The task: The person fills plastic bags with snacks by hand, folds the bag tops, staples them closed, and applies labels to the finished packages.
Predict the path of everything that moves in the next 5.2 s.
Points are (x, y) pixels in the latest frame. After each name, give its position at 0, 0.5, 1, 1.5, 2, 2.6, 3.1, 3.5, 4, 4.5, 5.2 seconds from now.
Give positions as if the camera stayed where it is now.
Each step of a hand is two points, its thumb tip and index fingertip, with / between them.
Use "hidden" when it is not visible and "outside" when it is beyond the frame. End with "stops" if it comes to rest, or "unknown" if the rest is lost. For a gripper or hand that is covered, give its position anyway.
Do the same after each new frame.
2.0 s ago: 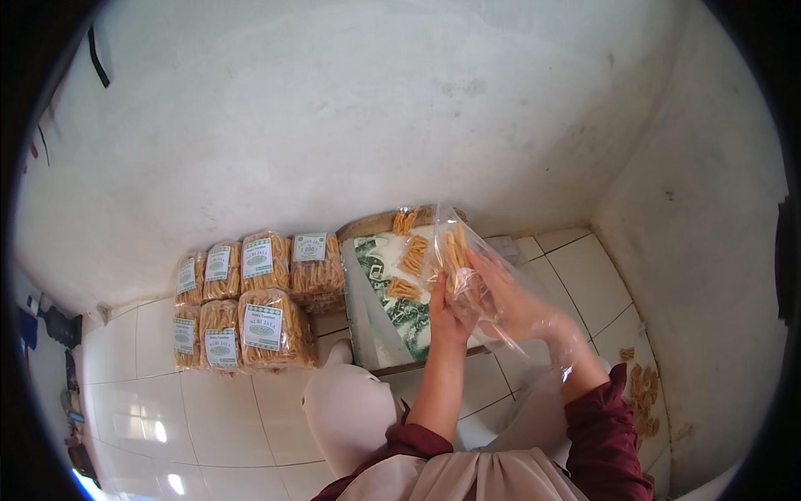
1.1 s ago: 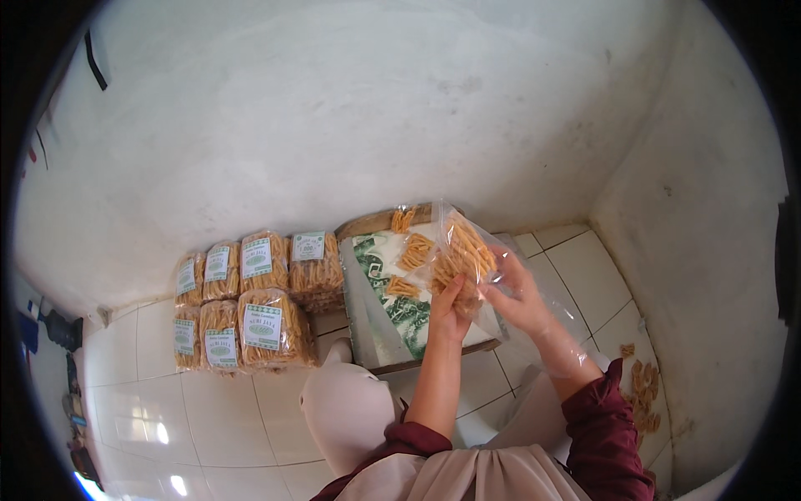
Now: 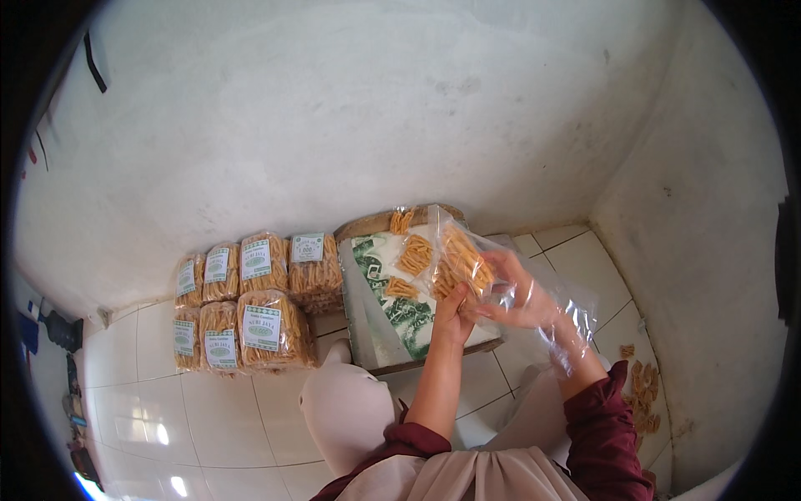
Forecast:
large clear plastic bag of snacks: (471, 271) (468, 268) (527, 247) (525, 282) (493, 270) (524, 206) (514, 209) (508, 212) (522, 210) (525, 229) (501, 242)
left hand: (459, 285)/(465, 260) (451, 286)/(463, 262) (457, 271)/(420, 211) (484, 276)/(498, 245) (462, 240)/(467, 232) (480, 213)/(474, 196) (484, 220)/(473, 194) (482, 220)/(463, 185) (499, 249)/(484, 202) (504, 243)/(484, 204) (471, 225)/(478, 223)
right hand: (481, 297)/(481, 259) (485, 289)/(483, 249) (525, 261)/(503, 224) (510, 288)/(485, 278) (614, 247)/(589, 219) (510, 239)/(517, 211) (507, 248)/(517, 215) (497, 280)/(490, 237) (509, 262)/(505, 244) (513, 266)/(524, 214) (597, 220)/(602, 194)

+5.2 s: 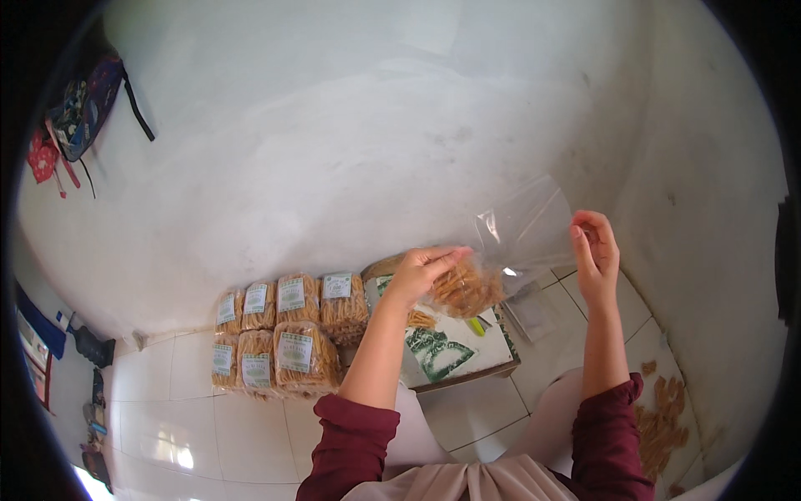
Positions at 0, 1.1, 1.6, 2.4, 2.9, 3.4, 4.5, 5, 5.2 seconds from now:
large clear plastic bag of snacks: (486, 266) (472, 304) (468, 308) (479, 311) (469, 310) (472, 311) (461, 306) (490, 254) (508, 253)
left hand: (459, 254)/(468, 253) (472, 290)/(479, 286) (472, 293)/(483, 284) (479, 293)/(491, 289) (479, 291)/(489, 285) (478, 289)/(486, 285) (462, 272)/(471, 271) (447, 196)/(462, 204) (469, 186)/(480, 193)
right hand: (569, 236)/(571, 212) (484, 306)/(481, 290) (476, 308)/(473, 290) (479, 297)/(472, 301) (478, 322)/(471, 311) (482, 313)/(477, 305) (502, 303)/(486, 292) (507, 319)/(507, 263) (494, 286)/(502, 244)

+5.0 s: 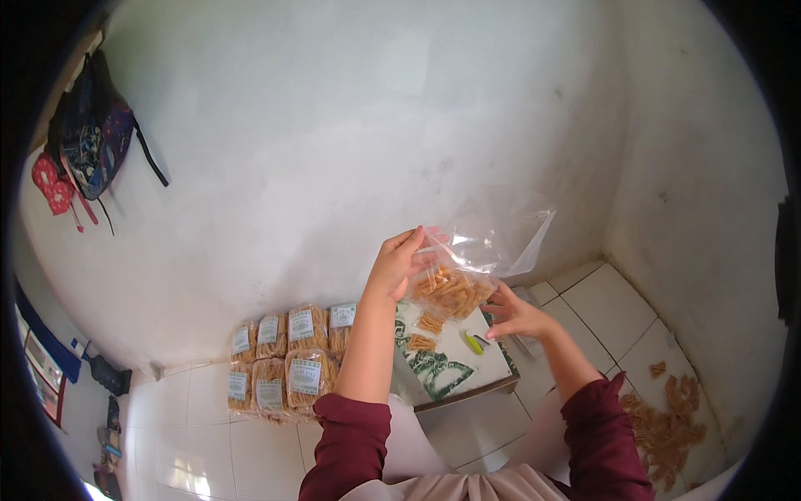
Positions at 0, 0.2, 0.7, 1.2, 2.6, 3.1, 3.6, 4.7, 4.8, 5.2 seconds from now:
large clear plastic bag of snacks: (461, 276) (478, 274) (472, 292) (419, 302) (413, 355) (398, 353) stops
small snack stick packet: (422, 343) (422, 343) (422, 343) (422, 343) (422, 343) (422, 343) (427, 335) (377, 331) (382, 324) (400, 320)
left hand: (422, 229)/(438, 234) (439, 218)/(453, 223) (435, 336)/(456, 298) (401, 331)/(406, 308) (369, 336)/(372, 334) (365, 343)/(362, 341) (372, 340)/(368, 333) (389, 336)/(385, 330) (393, 329)/(392, 325) (418, 320)/(418, 318)
right hand: (490, 335)/(491, 284) (472, 305)/(480, 266) (469, 323)/(476, 283) (525, 250)/(513, 240) (411, 332)/(409, 327) (467, 360)/(470, 359) (437, 336)/(441, 327) (417, 321)/(416, 316) (416, 324)/(413, 319) (435, 326)/(429, 311)

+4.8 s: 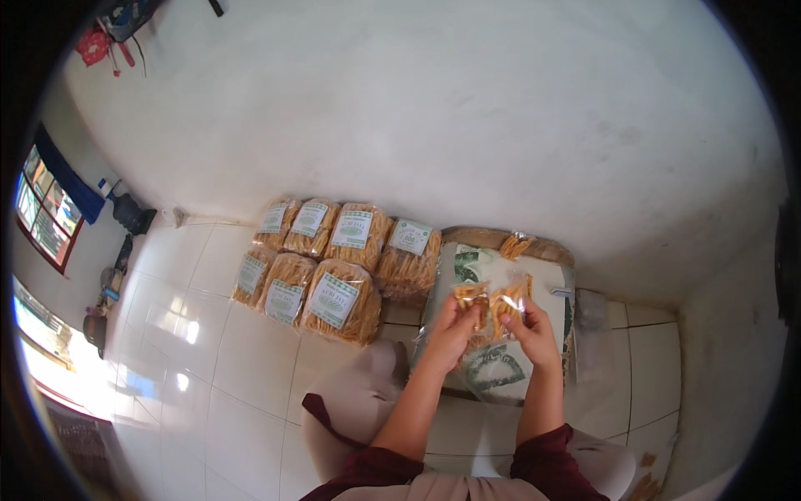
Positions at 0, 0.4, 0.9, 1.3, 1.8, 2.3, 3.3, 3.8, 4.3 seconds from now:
small snack stick packet: (471, 303) (502, 319) (549, 358) (553, 402) (550, 401) (533, 404) (521, 387) (515, 374) (510, 361)
small snack stick packet: (507, 304) (516, 313) (561, 357) (553, 399) (549, 398) (532, 401) (521, 384) (515, 372) (510, 360)
left hand: (474, 304)/(473, 292) (516, 315)/(511, 303) (543, 347)/(547, 340) (519, 385)/(523, 363) (511, 384)/(521, 370) (497, 395)/(501, 382) (508, 387)/(503, 380) (516, 384)/(514, 379) (495, 323)/(491, 324)
right hand: (505, 311)/(503, 299) (529, 330)/(527, 300) (553, 375)/(565, 349) (545, 410)/(561, 392) (538, 402)/(551, 396) (530, 404)/(533, 402) (523, 383)/(524, 377) (502, 377)/(504, 375) (501, 366)/(515, 353)

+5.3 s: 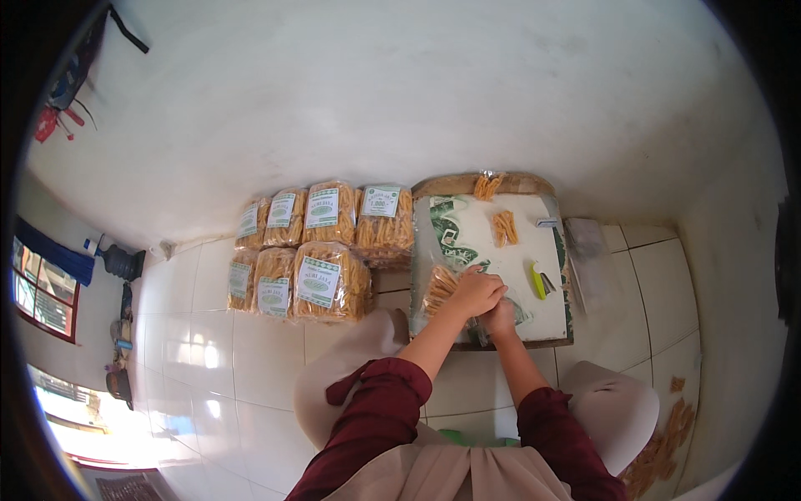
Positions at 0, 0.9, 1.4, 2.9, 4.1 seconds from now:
large clear plastic bag of snacks: (451, 298) (468, 302) stops
left hand: (503, 289)/(498, 292) (446, 262)/(435, 254) (466, 267)/(459, 261) (463, 258)/(457, 261) (480, 271)/(477, 257)
right hand: (478, 302)/(482, 291) (483, 302)/(480, 284) (489, 292)/(489, 276) (481, 279)/(478, 274) (477, 298)/(474, 290)

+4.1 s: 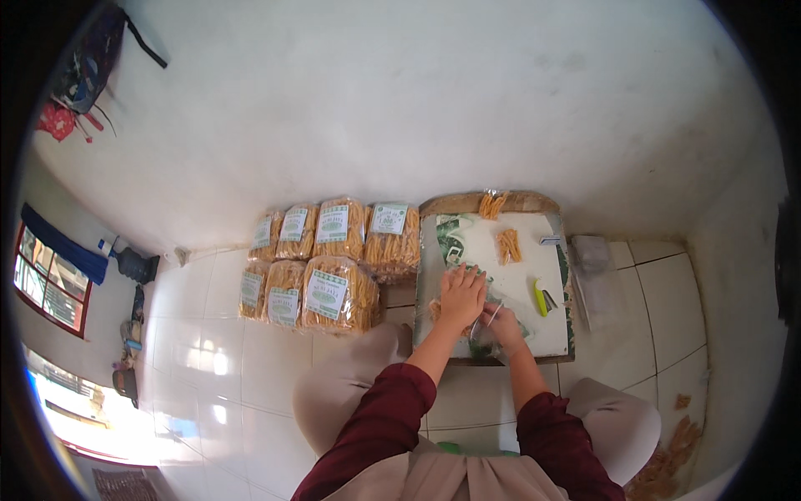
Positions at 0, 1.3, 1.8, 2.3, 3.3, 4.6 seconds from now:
large clear plastic bag of snacks: (476, 318) (461, 300) (467, 298) (473, 300) (474, 301) (467, 301)
left hand: (484, 287)/(482, 273) (442, 294)/(410, 294) (446, 285)/(434, 267) (466, 285)/(467, 269) (464, 281)/(466, 269) (447, 266)/(467, 269)
right hand: (481, 313)/(478, 305) (457, 325)/(459, 323) (467, 319)/(467, 321) (479, 314)/(487, 296) (484, 317)/(480, 306) (460, 322)/(478, 323)

